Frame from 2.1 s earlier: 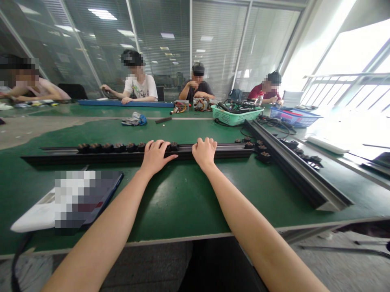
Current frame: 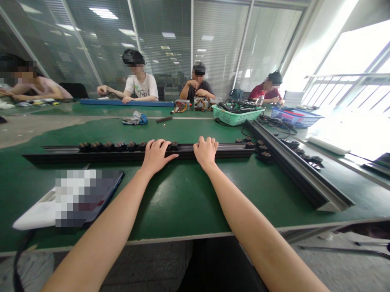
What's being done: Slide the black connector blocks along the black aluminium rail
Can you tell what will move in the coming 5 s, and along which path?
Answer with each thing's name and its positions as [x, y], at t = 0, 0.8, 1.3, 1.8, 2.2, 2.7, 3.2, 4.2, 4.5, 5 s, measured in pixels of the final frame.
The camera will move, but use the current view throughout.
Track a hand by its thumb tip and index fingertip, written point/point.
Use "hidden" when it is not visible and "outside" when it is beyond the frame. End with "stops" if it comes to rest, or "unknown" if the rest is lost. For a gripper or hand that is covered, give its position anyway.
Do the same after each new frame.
right hand: [199, 144]/[200, 144] [201, 143]/[201, 144] [201, 143]/[202, 144] [202, 143]/[203, 143] [202, 143]/[203, 143] [203, 143]/[203, 144] [204, 143]/[205, 143] [205, 143]/[206, 143] stops

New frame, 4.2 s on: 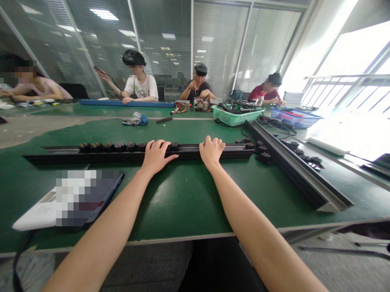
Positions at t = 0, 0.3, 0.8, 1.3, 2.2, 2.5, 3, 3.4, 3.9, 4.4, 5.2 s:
right hand: [205, 143]/[206, 143] [207, 143]/[207, 143] [207, 144]/[208, 143] [205, 145]/[207, 144] [206, 144]/[211, 146] [207, 144]/[211, 146] stops

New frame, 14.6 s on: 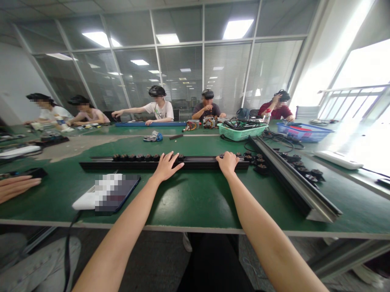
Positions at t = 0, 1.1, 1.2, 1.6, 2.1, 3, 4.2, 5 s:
black connector block: [223, 157] [225, 156] [226, 157] [227, 157] [228, 157] [231, 157] [233, 157] [235, 156]
right hand: [219, 157]/[222, 157] [221, 157]/[224, 156] [221, 157]/[224, 156] [222, 157]/[226, 156] [224, 157]/[227, 156] [227, 157]/[231, 156] [230, 156]/[234, 156] [231, 157]/[233, 157]

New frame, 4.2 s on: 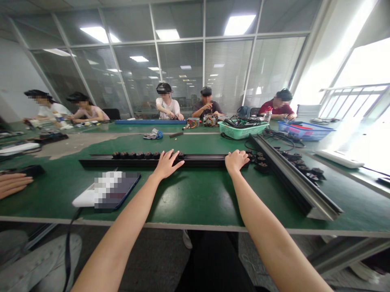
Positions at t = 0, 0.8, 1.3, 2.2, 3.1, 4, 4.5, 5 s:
black connector block: [234, 155] [236, 154] [237, 155] [239, 155] [242, 155] [244, 155] [246, 155] [249, 156]
right hand: [231, 154]/[235, 154] [232, 155]/[234, 155] [230, 155]/[237, 155] [233, 155]/[238, 155] [237, 155]/[241, 156] [240, 155]/[244, 156] [242, 155]/[246, 156] [245, 155]/[249, 156]

